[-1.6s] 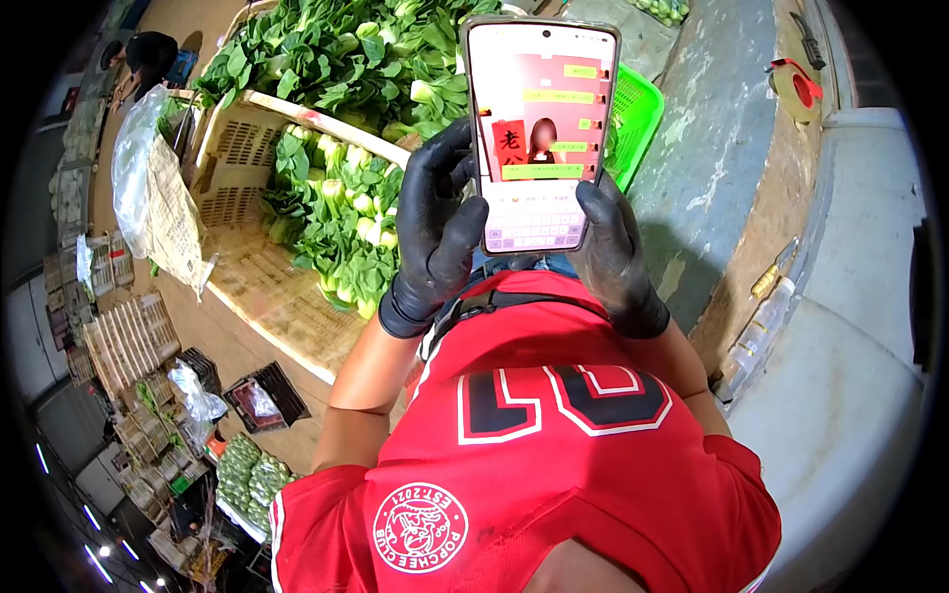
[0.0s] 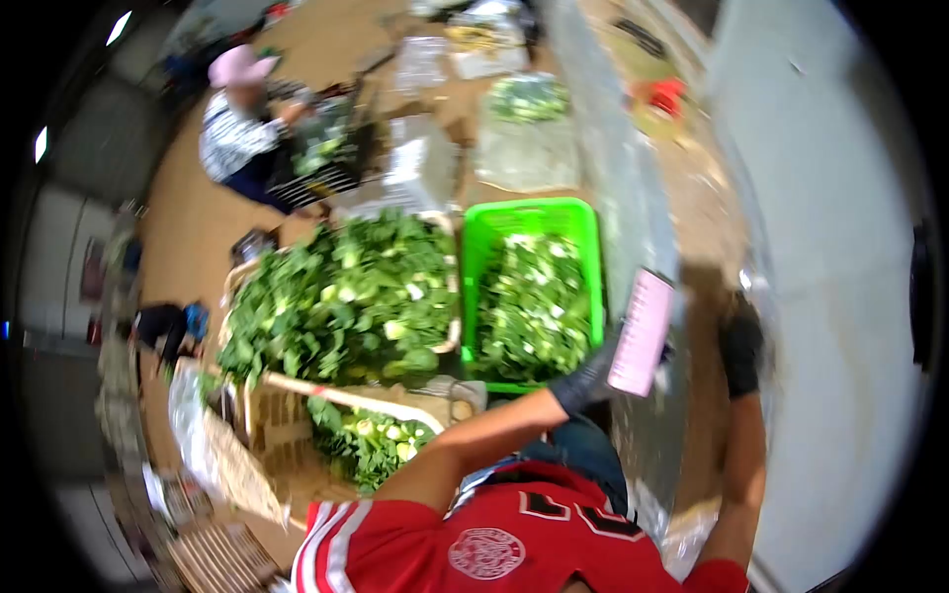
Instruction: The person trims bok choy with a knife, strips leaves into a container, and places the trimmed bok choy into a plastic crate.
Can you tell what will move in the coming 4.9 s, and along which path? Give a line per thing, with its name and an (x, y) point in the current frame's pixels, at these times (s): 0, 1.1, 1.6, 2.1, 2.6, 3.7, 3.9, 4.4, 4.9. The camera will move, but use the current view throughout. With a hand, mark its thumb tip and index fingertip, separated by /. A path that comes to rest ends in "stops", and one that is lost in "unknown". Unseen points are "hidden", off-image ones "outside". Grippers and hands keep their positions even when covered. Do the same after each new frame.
smartphone: (641, 332) (706, 267) (698, 279) stops
knife: hidden (749, 352) (581, 272) (337, 370) (329, 392) (361, 445) (349, 421) (339, 414) (340, 428)
bok choy head: hidden hidden hidden hidden hidden hidden (405, 509) (410, 506) (353, 483)
left hand: (631, 325)/(656, 322) (714, 279)/(696, 240) (266, 521)/(246, 504) (208, 452)/(185, 422) (376, 451)/(371, 442) (415, 515)/(405, 512) (393, 513)/(388, 511) (399, 495)/(389, 494) (359, 499)/(337, 488)
right hand: (727, 314)/(739, 292) (734, 382)/(731, 358) (589, 298)/(585, 310) (395, 350)/(399, 351) (378, 394)/(386, 389) (401, 419)/(400, 415) (390, 415)/(389, 409) (379, 427)/(383, 420) (389, 433)/(387, 423)

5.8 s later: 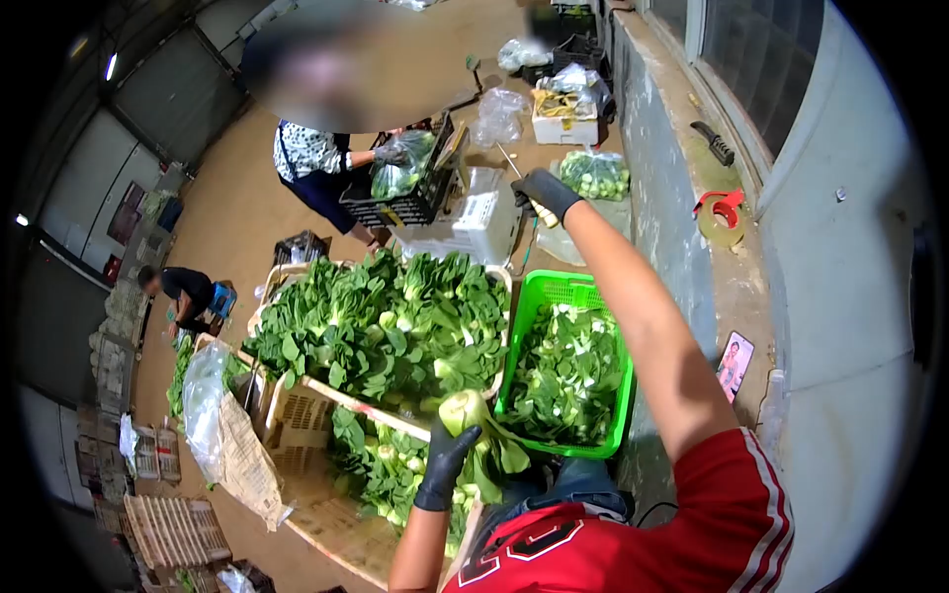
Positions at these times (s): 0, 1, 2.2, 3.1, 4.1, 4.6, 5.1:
knife: (525, 182) (620, 382) (563, 343) (550, 393) (463, 426) (581, 404) (613, 406)
bok choy head: (474, 430) (556, 423) (505, 434) hidden hidden hidden hidden
bok choy head: hidden hidden hidden (421, 540) (441, 465) (525, 450) (596, 445)
left hand: (479, 426)/(461, 394) (575, 428)/(557, 393) (495, 414)/(501, 400) (405, 536)/(403, 532) (459, 471)/(432, 436) (532, 464)/(518, 419) (543, 400)/(538, 381)
right hand: (510, 184)/(514, 195) (607, 406)/(613, 394) (568, 375)/(566, 365) (543, 402)/(551, 403) (462, 467)/(456, 436) (582, 419)/(594, 416) (595, 433)/(594, 405)

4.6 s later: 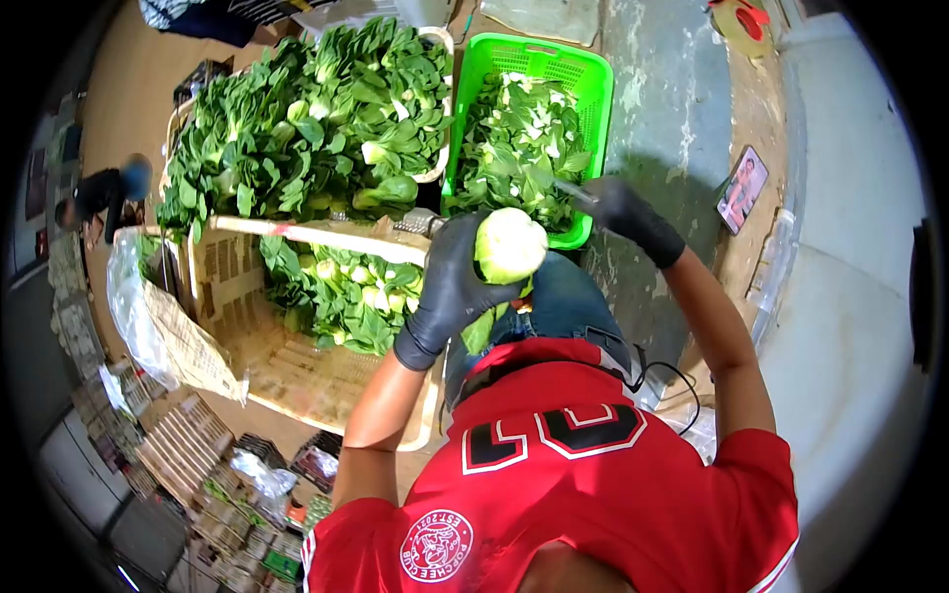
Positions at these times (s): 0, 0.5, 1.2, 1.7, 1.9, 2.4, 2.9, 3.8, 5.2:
knife: (571, 190) (630, 201) (501, 121) (467, 156) (454, 177) (456, 197) (375, 272) (588, 165) (546, 130)
bok choy head: (507, 264) (608, 256) (456, 220) hidden hidden hidden hidden hidden hidden
bok choy head: hidden hidden hidden hidden (374, 369) (372, 367) (306, 327) (507, 229) hidden
left hand: (519, 283)/(492, 215) (523, 183)/(511, 155) (412, 183)/(451, 170) (149, 283)/(154, 276) (305, 344)/(304, 340) (395, 367)/(373, 361) (393, 341)/(307, 273) (536, 254)/(489, 182) (178, 322)/(178, 317)
right hand: (573, 211)/(588, 209) (608, 240)/(602, 195) (498, 161)/(494, 162) (458, 176)/(461, 173) (446, 193)/(450, 191) (448, 212)/(452, 207) (383, 327)/(338, 259) (566, 205)/(566, 172) (545, 137)/(542, 130)

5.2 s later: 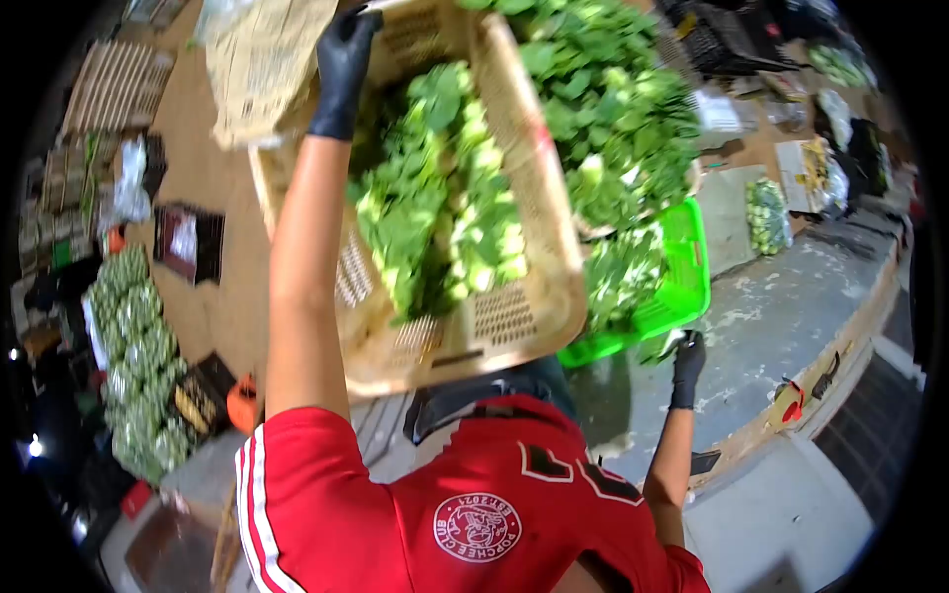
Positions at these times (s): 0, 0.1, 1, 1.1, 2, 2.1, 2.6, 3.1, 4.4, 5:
knife: (690, 338) (697, 330) (584, 331) (654, 365) (671, 394) (668, 400) (734, 384) (680, 324) (651, 351) (658, 381)
bok choy head: hidden hidden (545, 336) (613, 351) (677, 384) (677, 390) (674, 405) (626, 363) hidden hidden
bok choy head: hidden hidden hidden hidden hidden hidden hidden hidden (418, 250) (415, 231)
left hand: (373, 15)/(372, 11) (360, 144)/(358, 136) (526, 357)/(551, 294) (602, 379)/(614, 295) (671, 405)/(690, 366) (668, 410)/(690, 370) (689, 383)/(681, 362) (636, 375)/(646, 334) (438, 237)/(431, 210) (413, 222)/(401, 192)
right hand: (685, 340)/(688, 334) (689, 334)/(690, 326) (583, 356)/(595, 312) (617, 376)/(655, 321) (674, 410)/(679, 416) (666, 400)/(670, 405) (705, 409)/(712, 384) (651, 357)/(663, 345) (638, 358)/(640, 353) (646, 386)/(648, 383)

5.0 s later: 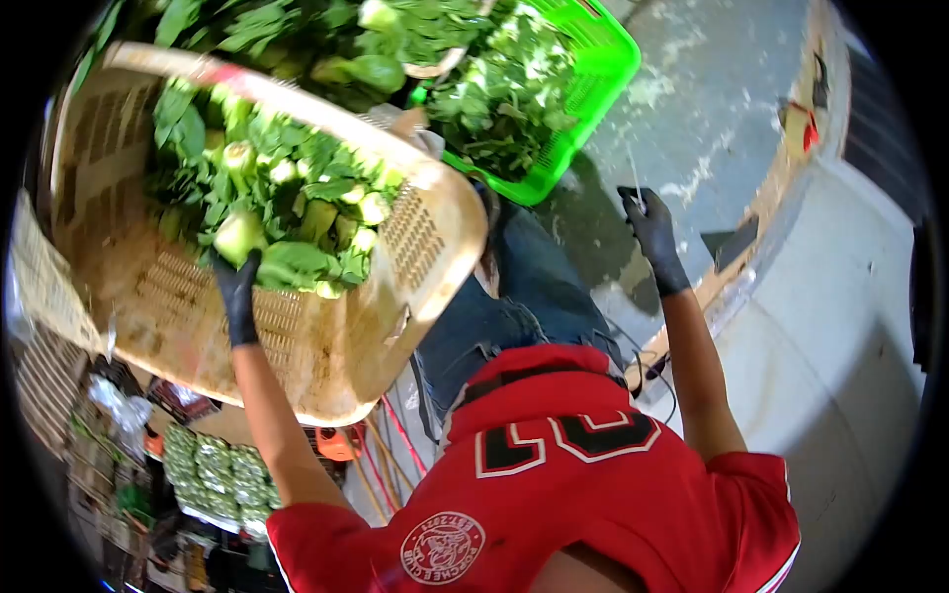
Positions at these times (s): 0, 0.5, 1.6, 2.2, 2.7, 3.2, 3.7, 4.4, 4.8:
knife: (638, 185) (646, 187) (720, 247) (746, 195) (753, 196) (657, 126) (575, 166) (519, 228) (581, 278)
bok choy head: (264, 249) (321, 268) (693, 279) (706, 262) (706, 267) hidden hidden hidden hidden
bok choy head: hidden hidden hidden hidden hidden hidden (268, 232) (291, 269) (554, 260)
left hand: (252, 248)/(223, 234) (297, 278)/(287, 252) (712, 291)/(698, 202) (737, 254)/(728, 178) (727, 219)/(693, 143) unknown
right hand: (627, 200)/(627, 193) (633, 211)/(636, 210) (699, 265)/(716, 220) (731, 241)/(724, 191) (738, 234)/(723, 209) (639, 146)/(601, 142) (559, 166)/(555, 177) (519, 242)/(520, 237) (614, 269)/(629, 258)

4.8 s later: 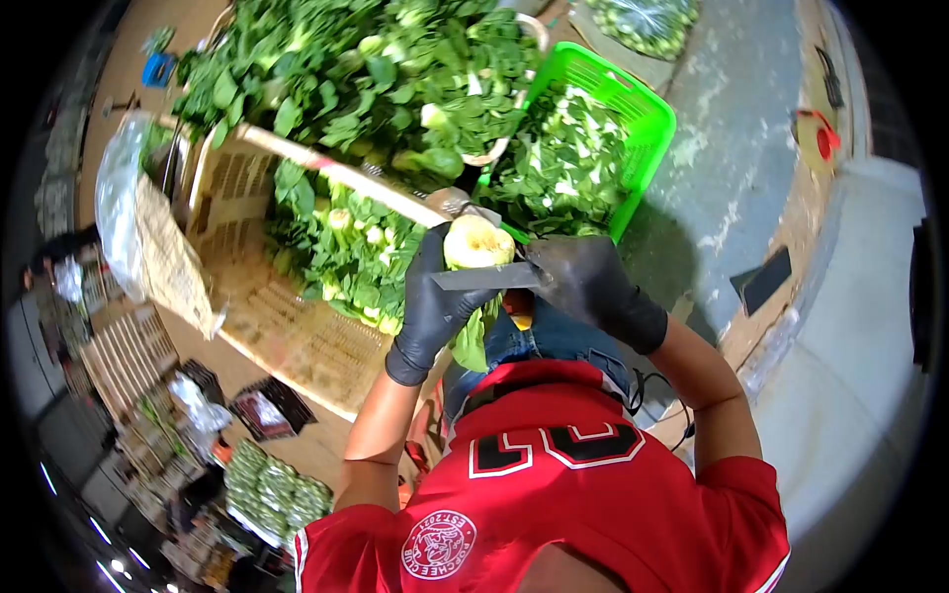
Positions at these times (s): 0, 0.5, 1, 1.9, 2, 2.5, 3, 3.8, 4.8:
knife: (501, 277) (624, 226) (642, 174) (661, 187) (641, 180) (583, 208) (570, 243) (539, 295) (651, 212)
bok choy head: (477, 264) (610, 254) (617, 235) (429, 183) (320, 136) hidden hidden hidden hidden
bok choy head: hidden hidden hidden hidden hidden hidden (415, 293) (527, 287) (642, 288)
left hand: (506, 283)/(462, 229) (626, 271)/(609, 205) (624, 206)/(609, 175) (380, 163)/(407, 150) (268, 137)/(292, 117) (323, 261)/(320, 256) (420, 283)/(405, 278) (539, 306)/(521, 272) (629, 280)/(617, 248)
right hand: (529, 272)/(541, 264) (623, 245)/(627, 253) (630, 232)/(630, 185) (642, 201)/(653, 180) (633, 200)/(638, 188) (574, 223)/(576, 225) (563, 260)/(563, 260) (563, 294)/(575, 285) (645, 264)/(634, 238)

